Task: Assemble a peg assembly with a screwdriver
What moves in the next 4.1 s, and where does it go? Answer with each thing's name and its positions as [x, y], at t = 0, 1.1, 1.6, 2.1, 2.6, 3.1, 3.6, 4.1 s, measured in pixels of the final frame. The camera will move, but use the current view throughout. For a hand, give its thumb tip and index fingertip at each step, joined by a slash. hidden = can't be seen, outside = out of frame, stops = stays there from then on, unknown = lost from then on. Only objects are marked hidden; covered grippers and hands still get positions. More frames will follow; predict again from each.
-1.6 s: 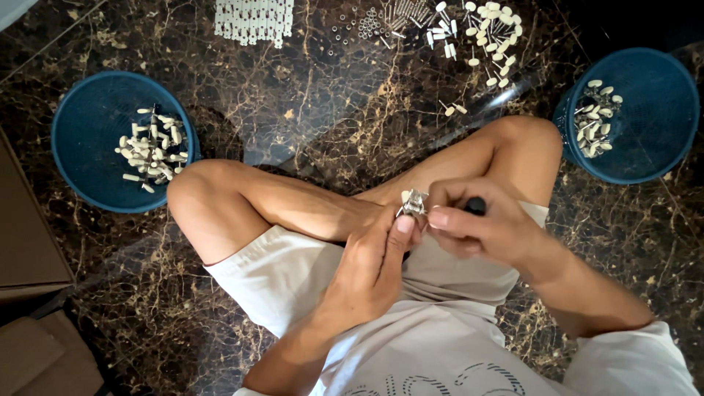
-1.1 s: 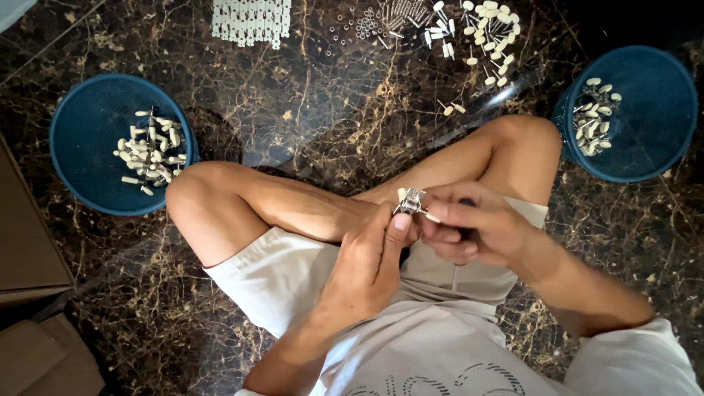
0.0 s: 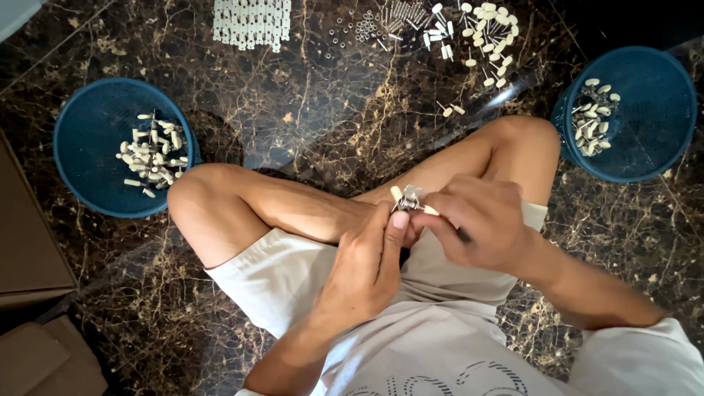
metal tuning machine plate assembly: [406, 205] [347, 195] [349, 188] [353, 189] [377, 200] [376, 198] [382, 199] [392, 203]
black-handled screwdriver: [463, 234] [496, 130] [491, 113] [452, 111] [443, 231] [444, 232] [436, 235] [439, 221]
cream-knobbed tuning peg: [447, 111] [447, 111] [447, 111] [426, 109] [382, 206] [381, 205] [395, 203] [406, 210]
left hand: [401, 220]/[406, 232] [350, 205]/[365, 183] [348, 201]/[366, 187] [352, 205]/[366, 182] [375, 219]/[387, 195] [369, 218]/[380, 188] [378, 224]/[385, 200] [383, 226]/[396, 209]
right hand: [419, 219]/[426, 203] [464, 116]/[475, 113] [445, 115]/[455, 106] [426, 112]/[424, 108] [393, 208]/[386, 206] [396, 206]/[388, 194] [387, 217]/[405, 181] [395, 208]/[395, 150]

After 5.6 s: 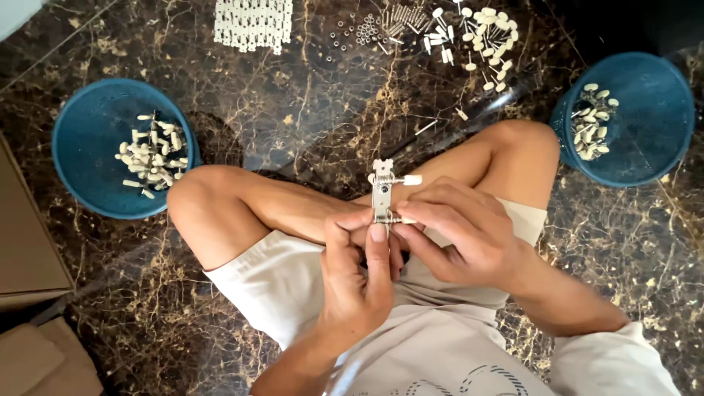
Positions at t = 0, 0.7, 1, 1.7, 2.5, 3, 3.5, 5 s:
metal tuning machine plate assembly: [382, 212] [395, 216] [395, 218] [404, 218] [393, 217] [413, 215] [424, 219] [401, 223]
cream-knobbed tuning peg: [404, 220] [411, 225] [408, 226] [420, 229] [415, 225] [429, 219] stops
left hand: [378, 234]/[377, 221] [389, 237]/[394, 223] [389, 241]/[393, 225] [397, 248]/[400, 233] [389, 239]/[393, 242] [407, 248]/[406, 212] [414, 256]/[416, 214] [417, 246]/[383, 186]
right hand: [398, 227]/[400, 208] [407, 233]/[415, 225] [408, 239]/[413, 224] [415, 239]/[415, 214] [408, 236]/[420, 217] [414, 230]/[415, 173] [426, 247]/[430, 182] [425, 284]/[432, 207]

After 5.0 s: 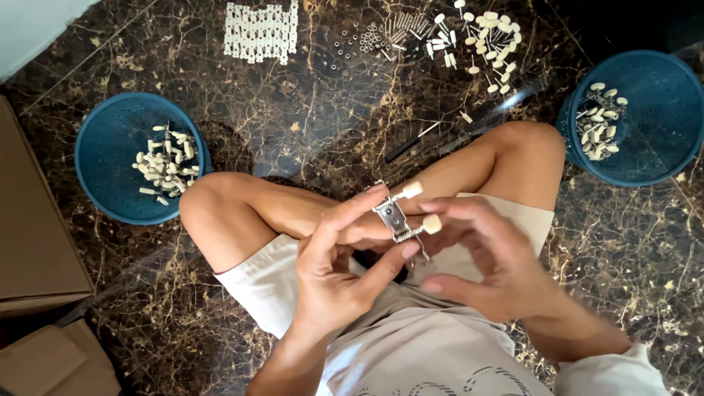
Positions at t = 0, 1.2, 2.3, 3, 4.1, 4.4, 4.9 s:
metal tuning machine plate assembly: [397, 224] [402, 236] [399, 244] [413, 213] [419, 207] [413, 213] [424, 216]
cream-knobbed tuning peg: [427, 225] [414, 220] [420, 233] [429, 230] [433, 226] [427, 230] [437, 232]
left hand: [414, 247]/[379, 189] [375, 192]/[416, 174] [371, 164]/[412, 193] [397, 229]/[422, 204] [403, 229]/[410, 226] [396, 233]/[406, 229] [406, 238]/[411, 246]
right hand: [423, 285]/[428, 209] [412, 249]/[394, 247] [410, 246]/[414, 223] [419, 235]/[433, 217] [424, 234]/[440, 220] [417, 233]/[477, 192] [427, 245]/[464, 171]

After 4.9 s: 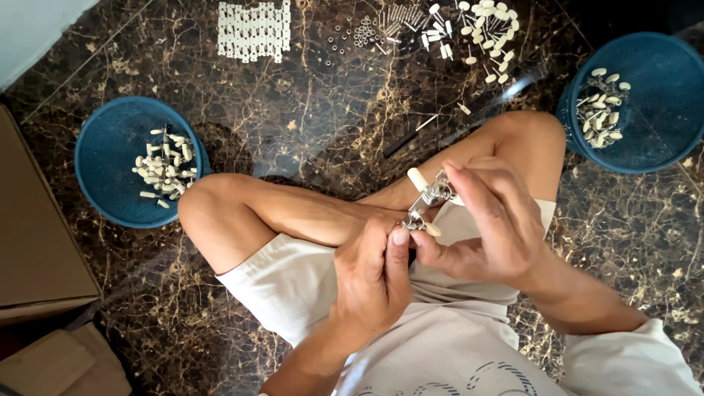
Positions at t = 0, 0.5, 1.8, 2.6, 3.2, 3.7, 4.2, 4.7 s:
metal tuning machine plate assembly: [416, 213] [428, 227] [411, 219] [403, 220] [400, 220] [407, 215] [394, 249] [393, 241]
cream-knobbed tuning peg: [430, 229] [440, 228] [430, 236] [423, 232] [420, 231] [422, 232] [422, 257] [421, 250]
left hand: [398, 236]/[405, 243] [414, 262]/[423, 230] [392, 245]/[406, 244] [392, 247]/[408, 235] [389, 248]/[403, 245] [392, 242]/[400, 242] [388, 273]/[403, 288] [380, 270]/[391, 274]
right hand: [419, 242]/[453, 167] [420, 242]/[458, 169] [421, 248]/[440, 234] [416, 244]/[433, 233] [409, 242]/[430, 231] [411, 249]/[425, 238] [404, 273]/[401, 202] [408, 267]/[435, 233]

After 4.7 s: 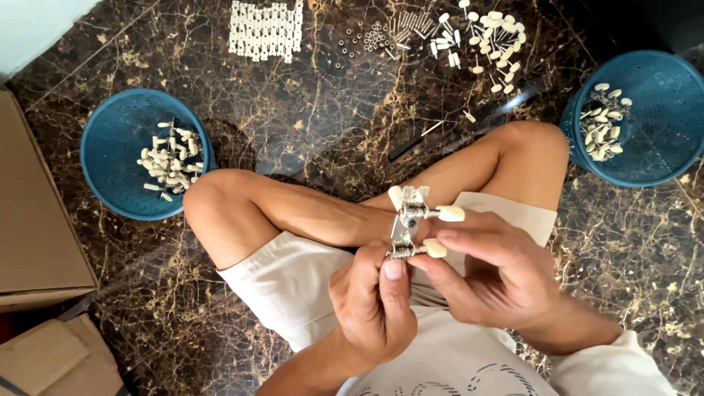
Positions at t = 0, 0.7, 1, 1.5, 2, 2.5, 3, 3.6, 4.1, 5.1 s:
metal tuning machine plate assembly: [404, 239] [407, 238] [410, 238] [406, 237] [425, 242] [423, 236] [414, 228] [411, 226] [422, 243] [424, 236]
left hand: [391, 266]/[400, 272] [393, 266]/[399, 269] [393, 255]/[401, 282] [387, 262]/[394, 244] [405, 282]/[412, 256] [406, 275]/[412, 245] [395, 257]/[405, 249] [393, 249]/[400, 246] [404, 265]/[407, 254] [403, 263]/[406, 260]
right hand: [417, 265]/[446, 232] [410, 262]/[434, 178] [414, 264]/[425, 196] [413, 261]/[463, 206] [423, 266]/[447, 187] [420, 261]/[447, 177] [412, 248]/[464, 177] [469, 247]/[438, 233] [443, 253]/[443, 282] [425, 259]/[426, 233]

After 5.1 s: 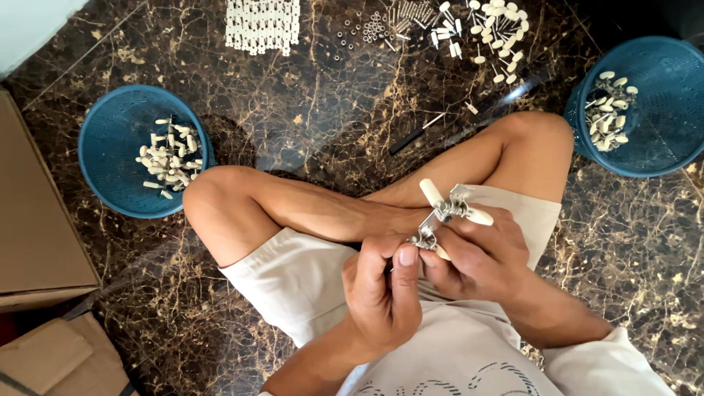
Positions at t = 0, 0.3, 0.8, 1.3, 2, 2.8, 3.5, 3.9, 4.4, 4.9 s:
metal tuning machine plate assembly: [427, 230] [429, 222] [431, 221] [440, 237] [440, 241] [430, 230] [436, 241] [432, 226] [436, 217] [410, 218]
cream-knobbed tuning peg: [439, 250] [441, 243] [443, 241] [457, 249] [458, 264] [455, 253] [439, 249] [450, 245] [455, 232] [430, 235]
left hand: [406, 257]/[409, 254] [406, 249]/[410, 244] [407, 247]/[415, 247] [427, 270]/[423, 268] [418, 265]/[433, 263] [424, 260]/[426, 274] [430, 271]/[428, 242] [414, 251]/[423, 239] [423, 241]/[446, 235] [397, 244]/[404, 251]
right hand: [427, 253]/[429, 227] [432, 247]/[433, 226] [433, 245]/[436, 227] [452, 258]/[453, 234] [437, 270]/[456, 241] [439, 259]/[452, 230] [446, 235]/[431, 221] [442, 251]/[441, 219] [445, 236]/[446, 210] [422, 239]/[418, 214]

